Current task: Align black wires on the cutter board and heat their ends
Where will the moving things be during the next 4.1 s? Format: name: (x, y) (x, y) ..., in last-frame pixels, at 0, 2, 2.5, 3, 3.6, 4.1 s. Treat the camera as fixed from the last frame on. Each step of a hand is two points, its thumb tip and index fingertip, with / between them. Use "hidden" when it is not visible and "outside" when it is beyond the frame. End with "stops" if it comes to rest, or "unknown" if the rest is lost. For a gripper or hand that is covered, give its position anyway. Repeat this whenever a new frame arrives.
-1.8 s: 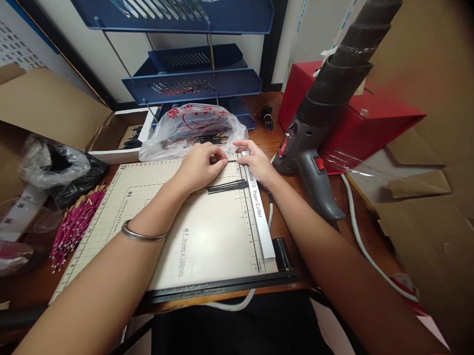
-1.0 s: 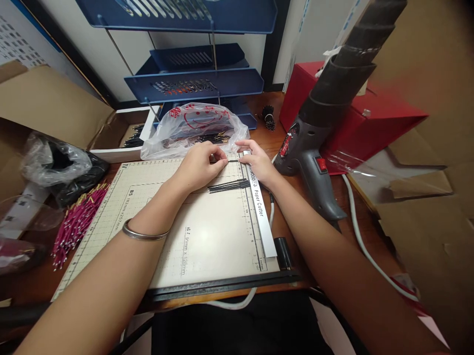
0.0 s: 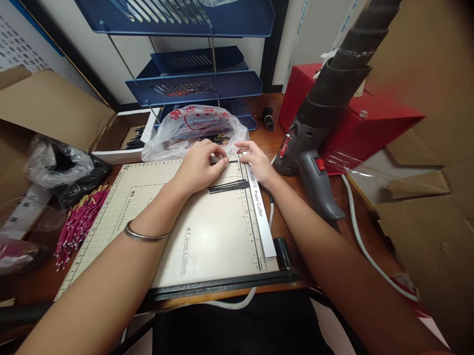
left hand: (226, 160)/(224, 161) (229, 171)/(229, 176) (230, 172)/(229, 176) (227, 170)/(227, 174) stops

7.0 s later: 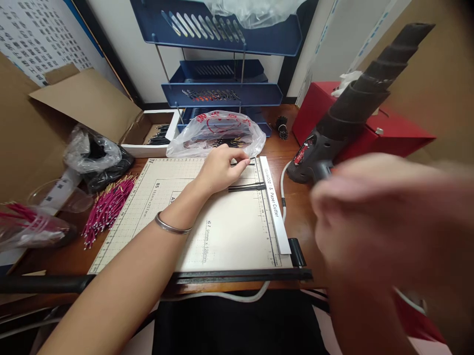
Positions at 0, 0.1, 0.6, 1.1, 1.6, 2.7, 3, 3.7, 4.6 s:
thin black wire: (249, 159) (250, 158) (253, 159) (253, 162) (251, 161) (248, 168) stops
left hand: (247, 161)/(247, 166) (247, 161)/(247, 166) (252, 162)/(251, 167) (254, 167)/(252, 167) (251, 160)/(249, 165) (244, 168)/(242, 171) stops

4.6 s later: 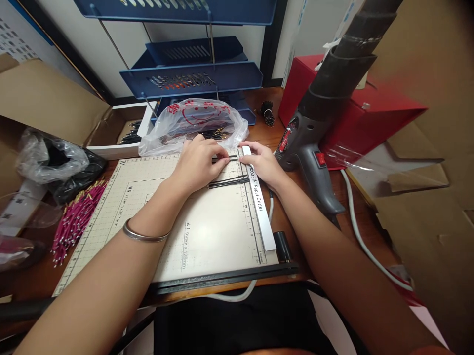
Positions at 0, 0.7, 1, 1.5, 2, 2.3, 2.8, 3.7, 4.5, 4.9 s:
left hand: (228, 159)/(226, 163) (227, 159)/(226, 164) (227, 159)/(226, 163) (227, 159)/(226, 163) (228, 159)/(227, 163) (228, 158)/(227, 163) (228, 158)/(228, 162) (230, 169)/(229, 174) (228, 167)/(226, 170) (227, 165)/(226, 168)

